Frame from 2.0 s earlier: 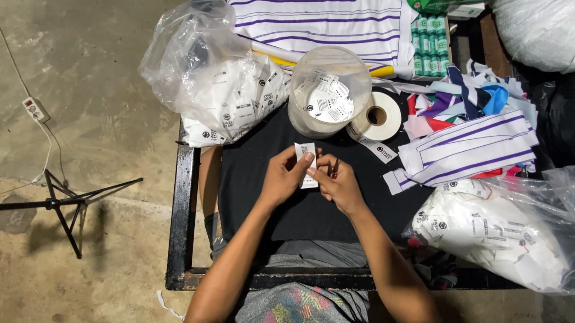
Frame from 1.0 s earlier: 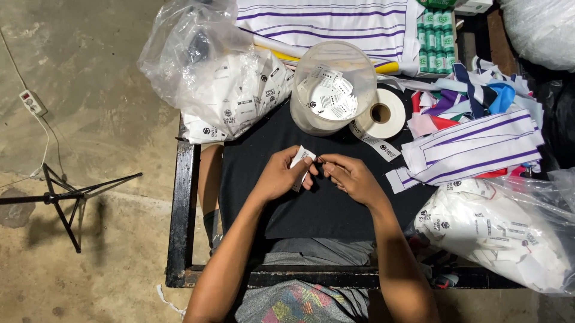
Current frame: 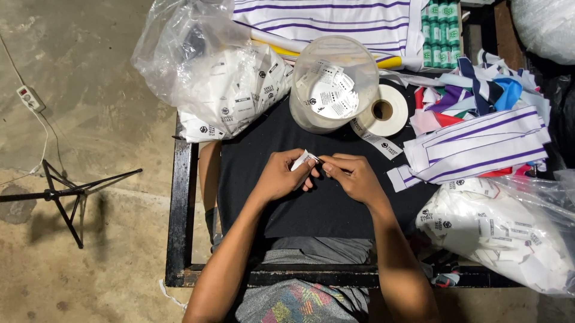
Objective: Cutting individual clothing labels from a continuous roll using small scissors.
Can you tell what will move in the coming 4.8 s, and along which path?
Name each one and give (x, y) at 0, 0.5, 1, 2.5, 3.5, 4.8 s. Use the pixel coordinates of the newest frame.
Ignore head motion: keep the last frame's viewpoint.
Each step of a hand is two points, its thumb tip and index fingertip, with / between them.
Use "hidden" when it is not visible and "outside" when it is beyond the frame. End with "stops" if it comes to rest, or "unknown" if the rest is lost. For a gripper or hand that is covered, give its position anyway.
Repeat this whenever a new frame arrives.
white printed clothing label: (304, 163) (303, 162) (302, 164) (305, 171) stops

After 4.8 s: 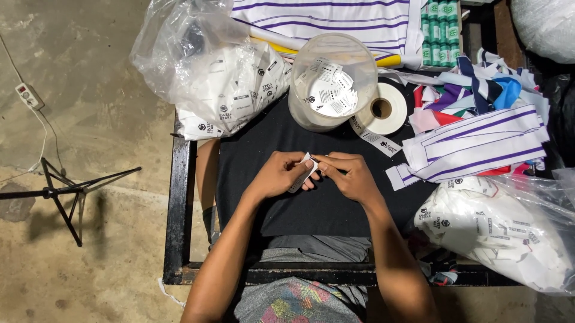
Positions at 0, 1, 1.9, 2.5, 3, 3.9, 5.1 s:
white printed clothing label: (303, 172) (302, 172) (302, 174) (301, 171) (296, 148) hidden hidden
small red-handled thread snips: (316, 160) (315, 159) (315, 159) (329, 157) (341, 159) (341, 161) (363, 154)
left hand: (315, 162)/(318, 172) (313, 163)/(316, 173) (314, 163)/(317, 173) (311, 160)/(316, 169) (300, 134)/(312, 133) (334, 93)/(343, 91) (328, 160)/(336, 156)
right hand: (321, 164)/(311, 155) (318, 164)/(309, 155) (318, 163)/(309, 155) (324, 158)/(314, 147) (328, 157)/(324, 148) (325, 160)/(327, 150) (346, 153)/(351, 165)

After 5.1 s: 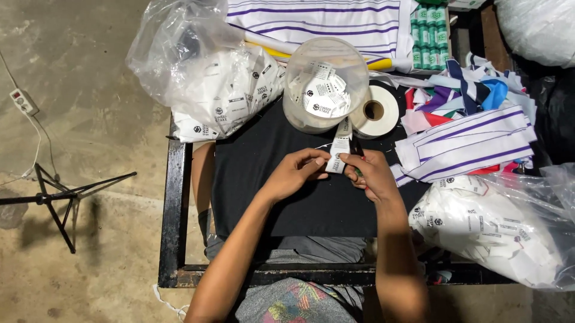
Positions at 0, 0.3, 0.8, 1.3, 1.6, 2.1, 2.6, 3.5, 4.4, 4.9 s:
small red-handled thread snips: (357, 154) (349, 159) (361, 155) (372, 152) (354, 168) (347, 181) (333, 172) (331, 170) stops
roll of white printed labels: (374, 111) (371, 115) (369, 125) (372, 120) stops
left hand: (322, 160)/(330, 156) (319, 152)/(324, 144) (325, 164)/(328, 149) (318, 177)/(322, 161) (317, 181)/(320, 160) (312, 176)/(316, 157) (320, 177)/(324, 156) stops
right hand: (340, 154)/(345, 165) (329, 163)/(338, 175) (325, 185)/(330, 198) (357, 143)/(351, 155) (350, 159)/(335, 160) (342, 172)/(329, 169) (338, 173)/(327, 167) (336, 172)/(326, 167) (332, 172)/(323, 167) (330, 172)/(321, 167)

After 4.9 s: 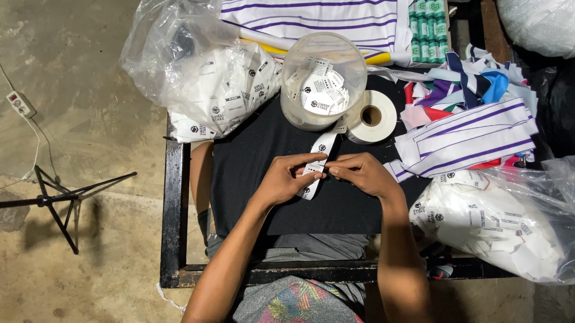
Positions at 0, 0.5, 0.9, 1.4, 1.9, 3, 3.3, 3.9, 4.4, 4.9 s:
white printed clothing label: hidden hidden hidden hidden hidden hidden (310, 184) (298, 161) (300, 167) (292, 178)
left hand: (320, 176)/(324, 156) (318, 177)/(323, 157) (318, 177)/(323, 157) (320, 179)/(325, 158) (321, 180)/(326, 159) (319, 181)/(326, 161) (318, 181)/(324, 159) (294, 145)/(289, 132) (293, 150)/(297, 138) (299, 180)/(306, 167)
right hand: (330, 170)/(321, 165) (329, 170)/(320, 164) (327, 169)/(318, 163) (327, 170)/(316, 165) (327, 169)/(316, 166) (323, 170)/(312, 166) (327, 171)/(316, 167) (307, 176)/(308, 171) (316, 169)/(316, 163) (314, 166)/(310, 163)

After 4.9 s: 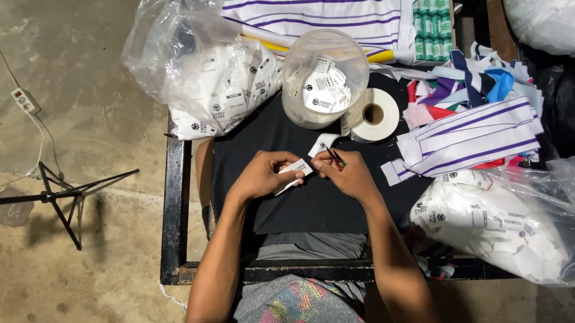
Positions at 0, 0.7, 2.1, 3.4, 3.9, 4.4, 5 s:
small red-handled thread snips: (335, 158) (324, 163) (315, 159) stops
left hand: (300, 177)/(307, 164) (303, 158)/(307, 155) (307, 158)/(311, 156) stops

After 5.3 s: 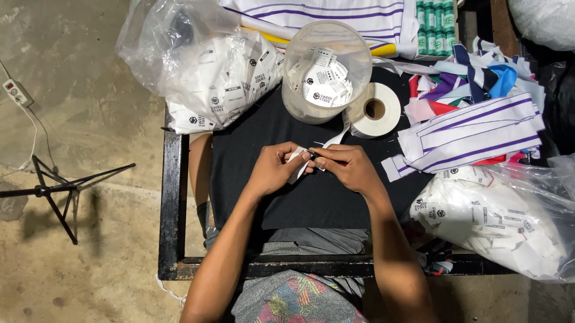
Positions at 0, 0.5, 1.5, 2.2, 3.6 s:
left hand: (308, 155)/(310, 157) (307, 155)/(312, 155) (308, 155)/(314, 158) (309, 156)/(314, 161) (308, 158)/(310, 169)

